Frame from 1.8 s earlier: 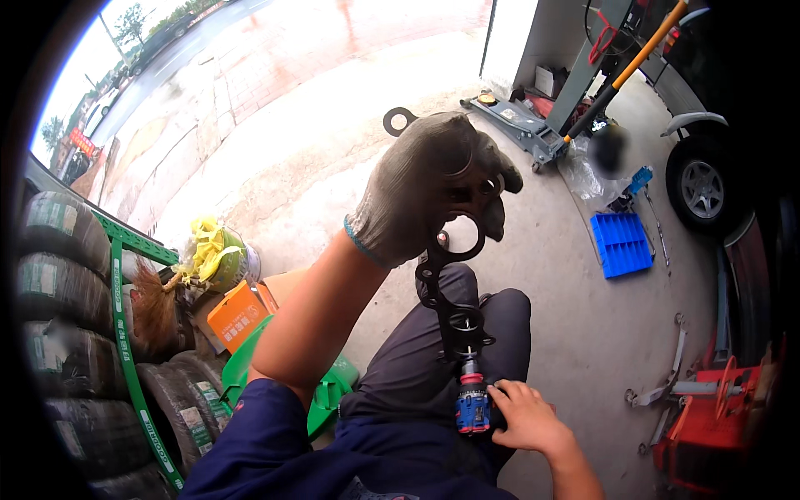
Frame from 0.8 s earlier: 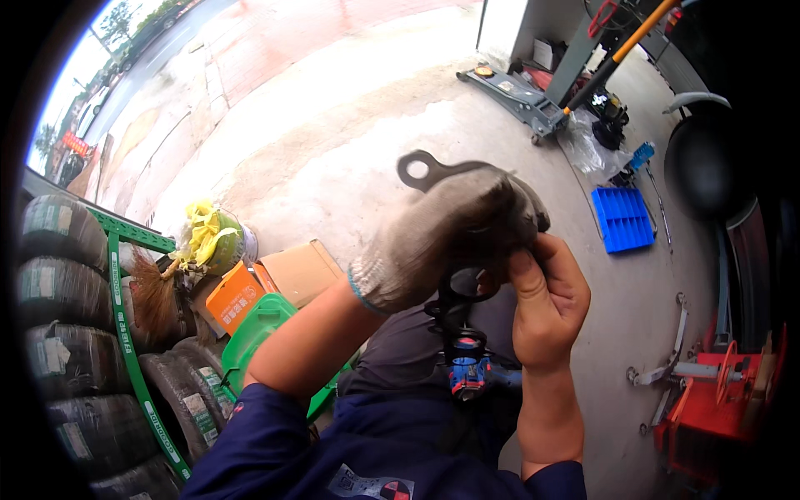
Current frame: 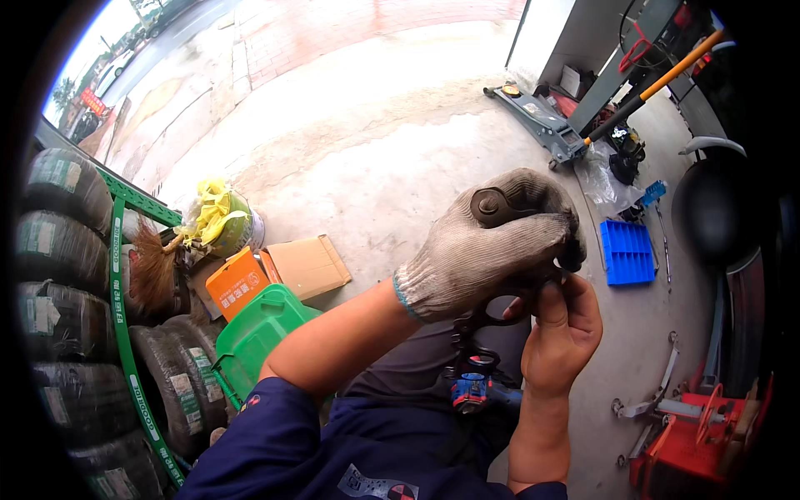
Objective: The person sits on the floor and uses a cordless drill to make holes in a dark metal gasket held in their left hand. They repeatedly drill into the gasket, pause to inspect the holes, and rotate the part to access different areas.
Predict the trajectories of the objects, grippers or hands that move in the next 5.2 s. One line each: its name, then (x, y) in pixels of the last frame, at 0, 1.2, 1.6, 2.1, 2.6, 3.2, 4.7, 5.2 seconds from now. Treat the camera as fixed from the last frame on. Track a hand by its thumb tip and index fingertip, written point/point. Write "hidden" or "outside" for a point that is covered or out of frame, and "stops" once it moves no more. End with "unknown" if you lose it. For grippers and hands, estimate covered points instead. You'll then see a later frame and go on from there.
dark metal gasket: (500, 292) (511, 277) (516, 261) (497, 241) (498, 241) (456, 268) (479, 289) (476, 298)
blue and red cordless drill: (472, 389) (472, 389) (472, 389) (472, 389) (471, 393) (573, 409) (519, 303) (521, 306)
left hand: (558, 217)/(567, 209) (540, 164)/(561, 197) (554, 280)/(558, 224) (543, 250)/(547, 218) (531, 264)/(552, 236) (491, 172)/(514, 191) (503, 261)/(503, 278) (504, 276)/(499, 293)
right hand: (554, 288)/(547, 270) (526, 299)/(523, 278) (533, 296)/(528, 281) (515, 313)/(527, 284) (488, 405)/(491, 374) (529, 413)/(549, 390) (496, 321)/(499, 315) (499, 322)/(502, 319)

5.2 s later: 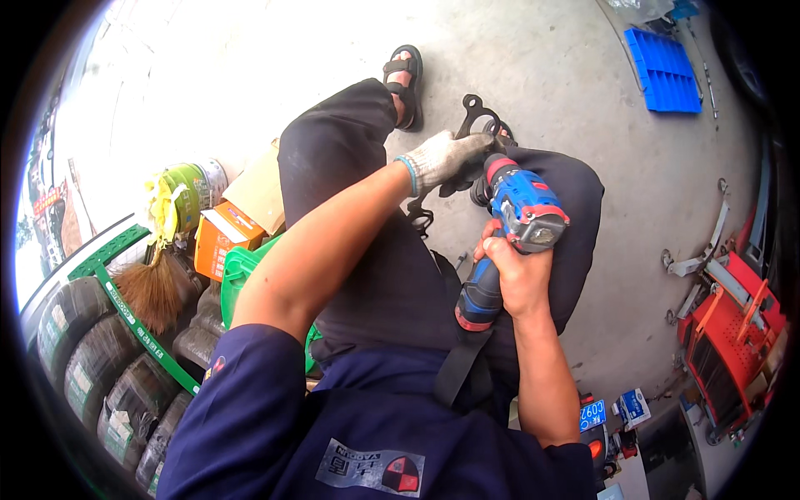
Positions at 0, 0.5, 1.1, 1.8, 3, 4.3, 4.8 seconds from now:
dark metal gasket: (458, 180) (453, 176) (447, 172) (468, 128) (436, 321) (367, 468) (420, 489)
blue and red cordless drill: (522, 206) (525, 206) (528, 202) (569, 355) (528, 478) (462, 364) (441, 423)
left hand: (492, 138)/(493, 160) (480, 144)/(485, 159) (475, 142)/(472, 162) outside/(540, 57) (360, 444)/(554, 181) unknown
right hand: (489, 239)/(493, 232) (498, 237)/(497, 222) (504, 233)/(501, 213) (510, 378)/(523, 308) outside/(449, 483) (499, 377)/(503, 338) outside/(500, 479)

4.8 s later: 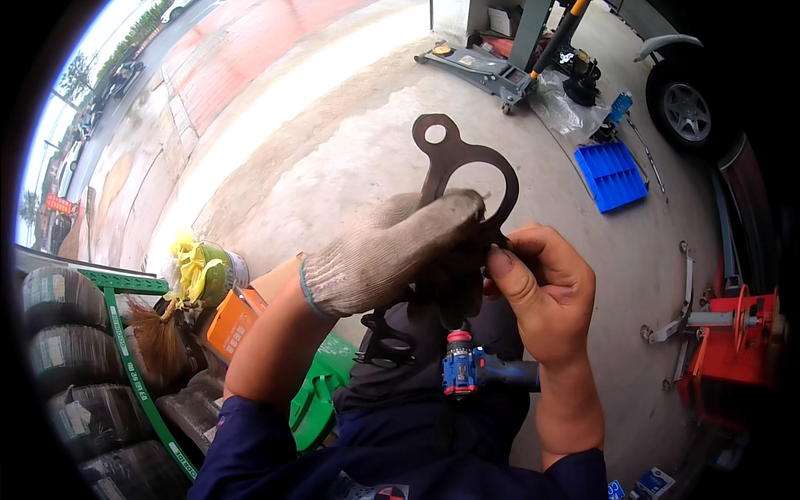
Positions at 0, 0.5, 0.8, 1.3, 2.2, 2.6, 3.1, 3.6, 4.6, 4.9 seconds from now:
dark metal gasket: (462, 260) (476, 287) (472, 267) (468, 263) (465, 282) (467, 280) (491, 289) (507, 303) (471, 285) (466, 281)
left hand: (465, 200)/(472, 235) (483, 239)/(489, 267) (461, 255)/(489, 240) (443, 268)/(463, 263) (439, 300)/(460, 286) (448, 310)/(473, 284) (464, 232)/(479, 158) (476, 254)/(493, 161) (448, 219)/(453, 146) (451, 204)/(455, 134)
right hand: (490, 258)/(491, 250) (515, 227)/(501, 220) (538, 201)/(519, 210) (523, 199)/(502, 218) (518, 234)/(522, 256) (514, 241)/(522, 246) (542, 241)/(530, 252) (545, 252)/(546, 216) (547, 253)/(506, 243) (515, 245)/(493, 246)

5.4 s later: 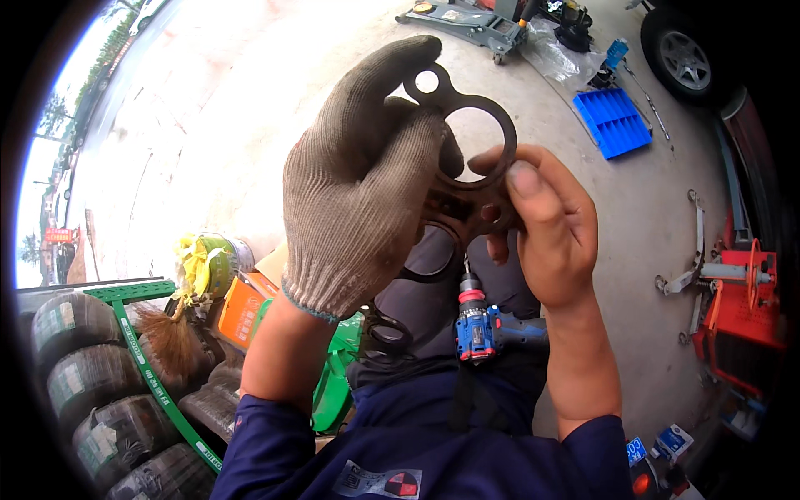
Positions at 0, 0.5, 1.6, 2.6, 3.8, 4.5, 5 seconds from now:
dark metal gasket: (452, 210) (431, 187) (421, 194) (440, 180) (423, 188) (375, 209) (324, 217)
left hand: (428, 110)/(413, 48) (394, 90)/(369, 38) (357, 102)/(321, 46) (434, 195)/(448, 170) (439, 225)/(448, 195) (425, 327)/(425, 265) (377, 191)/(410, 220)
right hand: (506, 171)/(481, 171) (478, 204)/(462, 188) (462, 209)/(460, 215) (524, 140)/(504, 159) (611, 258)/(533, 244) (516, 300)/(488, 311) (499, 329)/(499, 291)

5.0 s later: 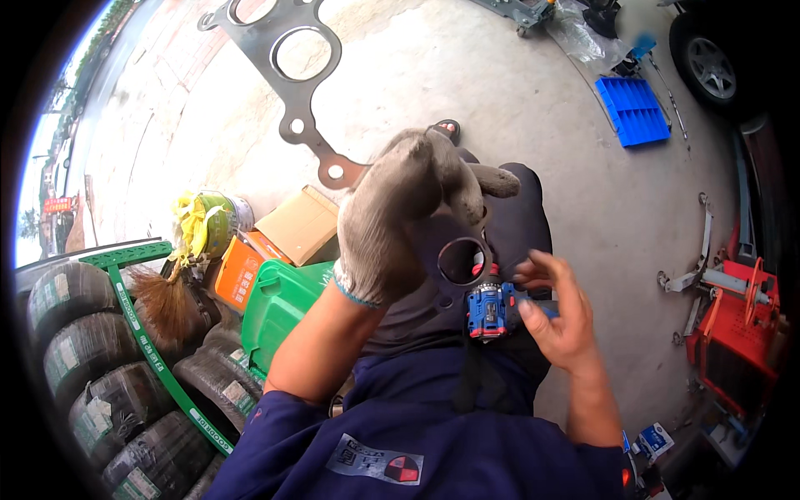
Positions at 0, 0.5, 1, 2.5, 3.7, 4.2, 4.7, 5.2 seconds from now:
dark metal gasket: (344, 171) (365, 141) (342, 126) (399, 133) (394, 133) (392, 132) (374, 113) (352, 101)
blue and red cordless drill: (490, 309) (549, 331) (508, 261) (502, 254) (503, 252) (494, 250) (542, 240) (562, 328)
left hand: (412, 144)/(445, 182) (405, 133)/(425, 154) (406, 143)/(407, 134) (431, 121)/(450, 135) (424, 121)/(447, 135) (423, 119)/(445, 133) (403, 100)/(427, 116) (390, 83)/(419, 103)
right hand: (519, 310)/(522, 270) (542, 349)/(565, 296) (489, 297)/(501, 259) (475, 285)/(479, 277) (478, 290)/(478, 271) (469, 286)/(471, 269) (516, 291)/(509, 262) (539, 341)/(539, 309)

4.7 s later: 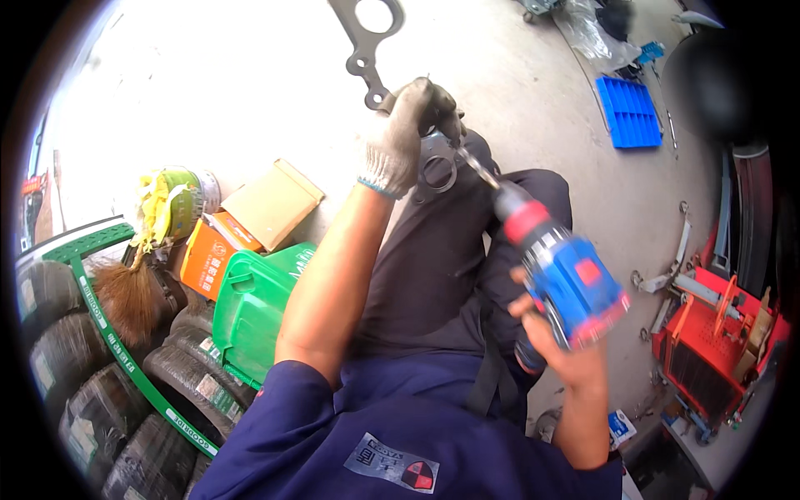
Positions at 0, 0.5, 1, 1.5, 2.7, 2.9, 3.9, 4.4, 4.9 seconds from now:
dark metal gasket: (378, 96) (358, 82) (432, 126) (438, 118) (514, 141) (507, 131) (657, 294) (669, 278) (655, 273)
blue and red cordless drill: (565, 275) (570, 360) (546, 307) (536, 301) (522, 362) stops
left hand: (417, 84)/(443, 107) (413, 65)/(444, 94) (490, 108)/(502, 146) (492, 103)/(514, 136) (578, 146)/(591, 217) (555, 138)/(568, 191) (538, 339)/(547, 269) (550, 363)/(554, 299) (552, 350)/(555, 290)
right hand: (528, 321)/(524, 291) (543, 367)/(546, 336) (499, 330)/(497, 315) (493, 332)/(503, 317) (592, 309)/(568, 274) (594, 303)/(569, 274) (676, 257)/(648, 234) (691, 232)/(664, 203) (677, 227)/(664, 198)

